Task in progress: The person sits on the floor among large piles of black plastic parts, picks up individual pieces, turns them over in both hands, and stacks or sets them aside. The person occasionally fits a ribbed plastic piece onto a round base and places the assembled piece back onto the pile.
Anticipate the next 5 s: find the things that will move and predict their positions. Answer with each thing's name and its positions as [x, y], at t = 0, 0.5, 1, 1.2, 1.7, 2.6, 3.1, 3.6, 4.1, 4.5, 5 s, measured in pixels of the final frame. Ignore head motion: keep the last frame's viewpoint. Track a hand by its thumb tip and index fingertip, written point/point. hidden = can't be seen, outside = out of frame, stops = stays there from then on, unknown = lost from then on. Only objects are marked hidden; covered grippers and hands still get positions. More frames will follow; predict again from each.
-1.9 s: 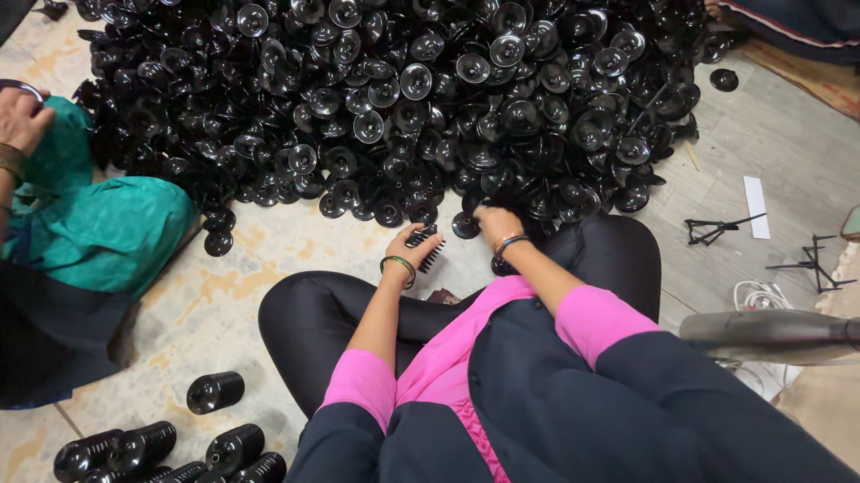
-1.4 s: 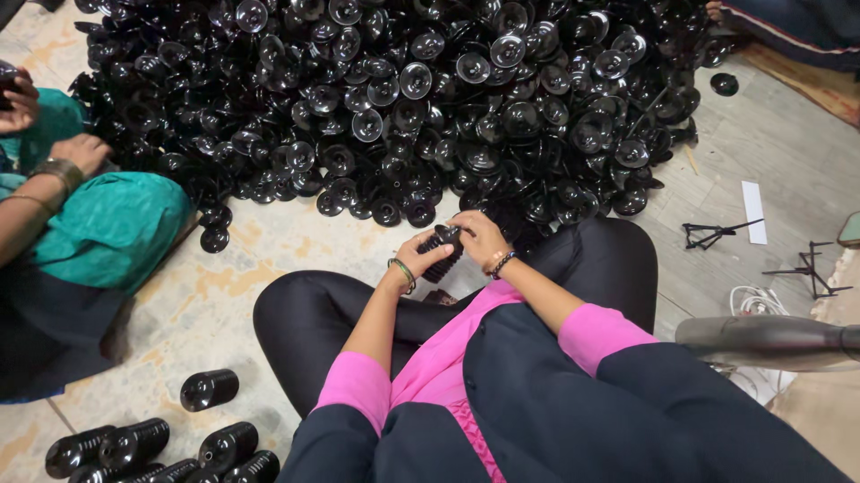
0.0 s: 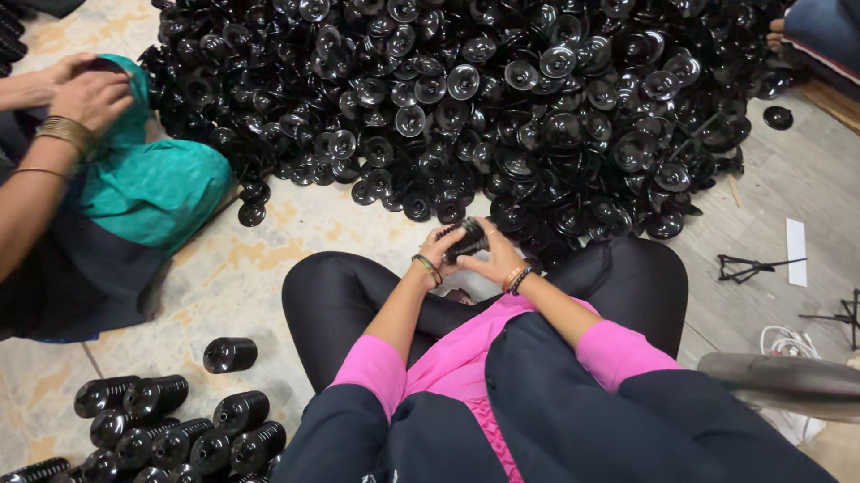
stack of black plastic discs: [464, 240] [462, 232] [461, 233] [460, 232] [464, 232] [472, 247] [460, 249] [447, 257] [243, 311] [243, 342] [247, 342]
left hand: [457, 226]/[457, 223] [439, 209]/[456, 219] [438, 210]/[459, 217] [436, 210]/[457, 217] [435, 209]/[461, 217] [468, 242]/[467, 236] [449, 223]/[469, 231] [437, 243]/[455, 244] [268, 293]/[218, 305] [268, 328]/[220, 366] [307, 257]/[287, 245]
right hand: [464, 256]/[477, 215] [484, 225]/[480, 219] [482, 230]/[483, 219] [478, 233]/[482, 217] [470, 238]/[482, 215] [468, 266]/[479, 223] [459, 271]/[466, 223] [448, 281]/[446, 226] [549, 199]/[596, 162] [508, 219]/[538, 180] [519, 225]/[521, 197]

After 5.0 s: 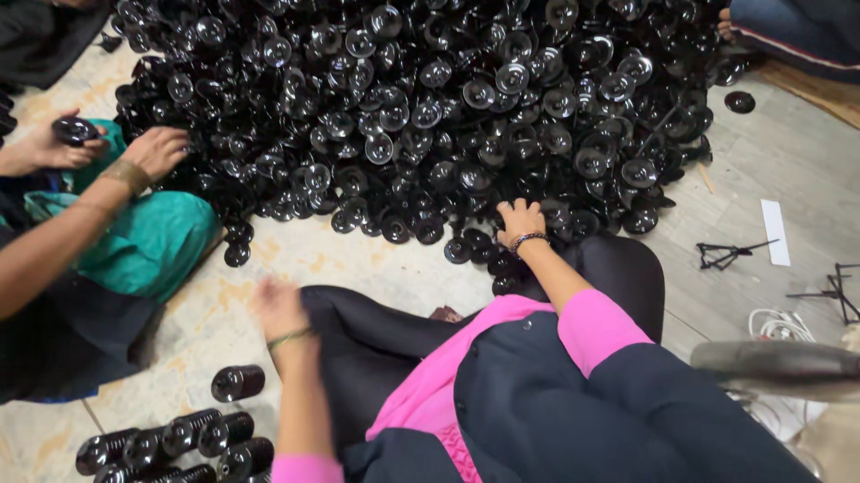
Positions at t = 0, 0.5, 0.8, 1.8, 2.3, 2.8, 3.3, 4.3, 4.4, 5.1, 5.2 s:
stack of black plastic discs: hidden hidden hidden [438, 264] [430, 273] [434, 269] [421, 261] [441, 270] [427, 264] [444, 271] [441, 269]
left hand: [294, 291]/[275, 282] [430, 255]/[426, 251] [434, 258]/[431, 256] [419, 239]/[447, 238] [436, 246]/[426, 241] [436, 239]/[440, 247] [416, 233]/[413, 236] [455, 259]/[447, 247] [435, 244]/[425, 239] [449, 253]/[447, 248] [450, 253]/[443, 248]
right hand: [502, 236]/[500, 208] [522, 222]/[521, 215] [519, 221]/[522, 217] [447, 265]/[446, 249] [454, 255]/[447, 250] [459, 249]/[458, 244] [423, 232]/[413, 222] [450, 262]/[446, 259] [448, 251]/[443, 238] [453, 263]/[449, 258] [455, 259]/[452, 252]

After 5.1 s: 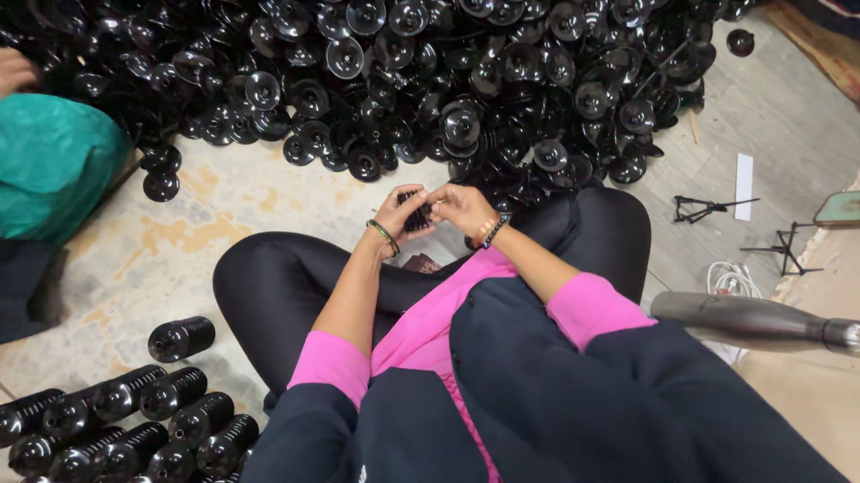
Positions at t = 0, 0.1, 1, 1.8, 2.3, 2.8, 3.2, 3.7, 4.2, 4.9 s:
stack of black plastic discs: [415, 211] [412, 209] [416, 203] [389, 201] [414, 200] [385, 198] [403, 197] [411, 197] stops
black plastic disc: hidden hidden hidden hidden [428, 179] [414, 176] [424, 186] [437, 195] hidden hidden
left hand: [422, 191]/[418, 185] [423, 191]/[414, 185] [410, 183]/[413, 177] [402, 177]/[385, 180] [435, 204]/[414, 185] [389, 173]/[375, 177] [408, 178]/[404, 175] [430, 197]/[414, 180] [435, 195]/[414, 174] [419, 183]/[406, 174]
right hand: [426, 203]/[421, 197] [428, 199]/[424, 190] [436, 203]/[428, 185] [436, 166]/[434, 159] [432, 195]/[427, 195] [417, 180]/[406, 166] [434, 203]/[426, 172] [444, 188]/[439, 188] [439, 177]/[436, 182] [465, 164]/[461, 158]

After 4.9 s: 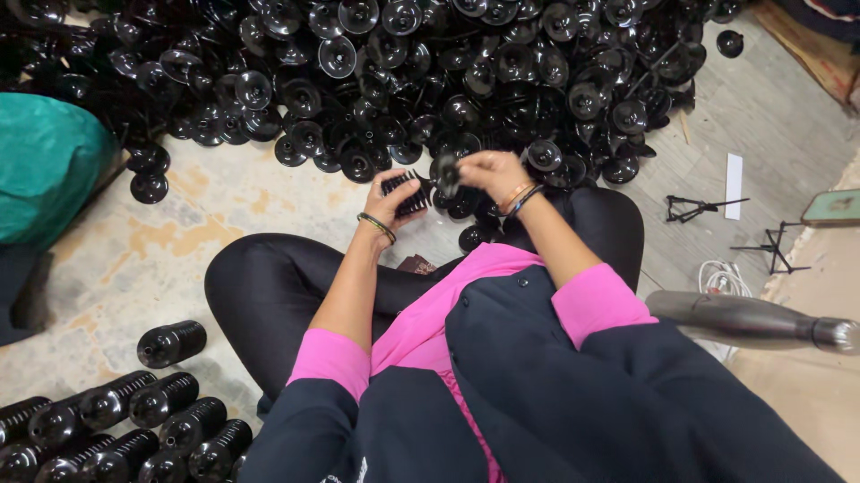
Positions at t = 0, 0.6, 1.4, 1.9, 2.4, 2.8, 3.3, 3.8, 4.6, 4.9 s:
stack of black plastic discs: [406, 192] [413, 193] [171, 191] [149, 328] [129, 342] stops
stack of black plastic discs: hidden hidden hidden hidden [458, 159] [402, 207] [398, 216] [383, 201] [380, 203] [409, 217]
left hand: [413, 183]/[400, 173] [428, 200]/[409, 176] [223, 187]/[162, 164] [181, 305]/[128, 351] [175, 291]/[164, 306] [370, 179]/[393, 179] [377, 190]/[395, 198] [370, 180]/[368, 187] [374, 175]/[379, 190] [391, 185]/[406, 188]
right hand: [459, 164]/[454, 158] [451, 185]/[447, 179] [399, 153]/[392, 137] [368, 169]/[338, 147] [452, 168]/[456, 143] [405, 212]/[409, 182] [397, 226]/[400, 196] [418, 197]/[416, 188] [424, 193]/[421, 185] [419, 203]/[415, 196]

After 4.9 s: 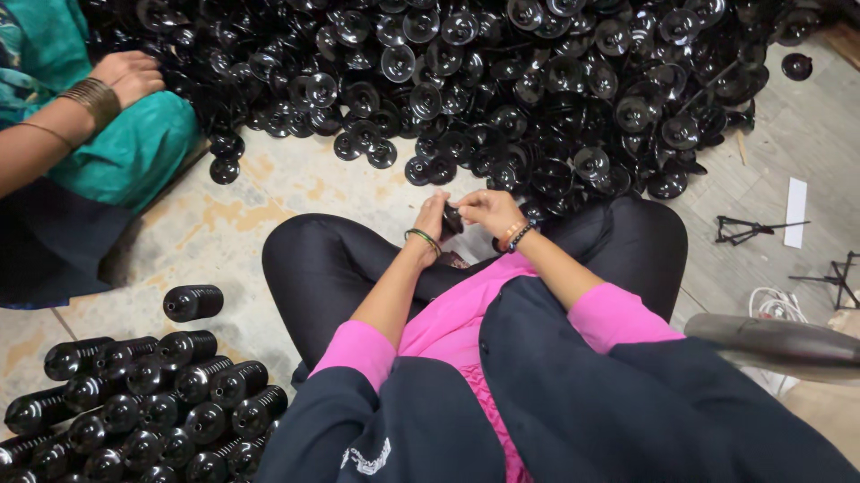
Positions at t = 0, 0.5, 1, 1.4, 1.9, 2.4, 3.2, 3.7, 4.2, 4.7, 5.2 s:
stack of black plastic discs: [450, 219] [440, 212] [429, 204] [438, 208] [427, 207] [432, 211] [440, 211] [438, 207] [420, 206] [435, 209] [436, 202]
left hand: [436, 186]/[449, 192] [445, 189]/[441, 185] [420, 169]/[431, 181] [449, 196]/[445, 187] [431, 180]/[422, 180] [434, 181]/[430, 184] [439, 181]/[439, 183] [435, 181]/[435, 183] [427, 179]/[413, 180] [437, 182]/[438, 182] [453, 193]/[435, 183]
right hand: [461, 206]/[457, 199] [438, 197]/[436, 198] [447, 187]/[452, 180] [453, 202]/[448, 196] [497, 174]/[498, 165] [492, 181]/[482, 164] [459, 188]/[457, 183] [449, 198]/[447, 193] [458, 206]/[466, 191] [450, 205]/[443, 191] [475, 164]/[480, 159]

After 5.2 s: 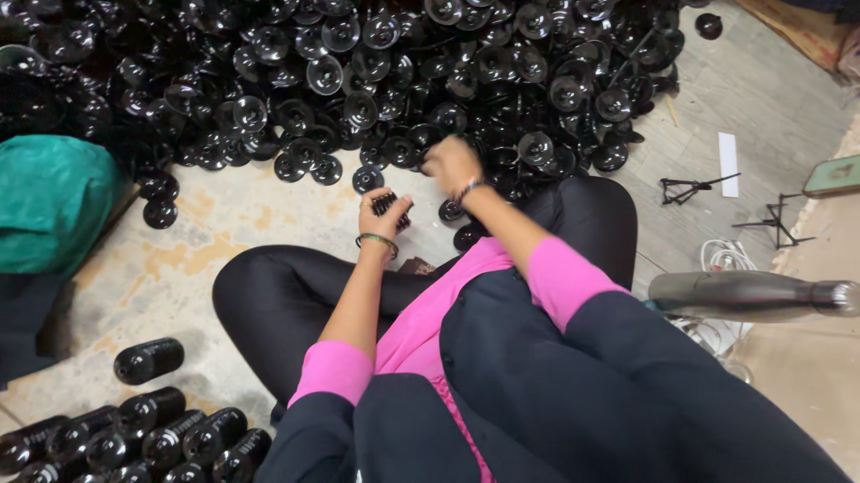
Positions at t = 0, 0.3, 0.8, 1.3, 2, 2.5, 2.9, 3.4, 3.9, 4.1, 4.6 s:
stack of black plastic discs: [391, 209] [387, 213] [401, 214] [390, 207] [390, 205] [384, 209] [393, 210] [395, 201] [389, 205] [391, 207] [409, 199]
left hand: [406, 198]/[387, 190] [379, 184]/[376, 190] [401, 198]/[396, 195] [396, 191]/[382, 188] [392, 188]/[378, 187] [383, 187]/[368, 190] [396, 192]/[392, 191] [410, 199]/[389, 183] [387, 186]/[376, 186] [394, 192]/[386, 189] [414, 221]/[395, 177]
right hand: [423, 165]/[427, 160] [451, 159]/[460, 149] [423, 205]/[413, 197] [471, 148]/[489, 134] [448, 173]/[460, 169] [423, 170]/[434, 158] [420, 199]/[416, 193] [423, 178]/[422, 180] [418, 180]/[425, 169] [418, 200]/[409, 186] [429, 182]/[421, 175]

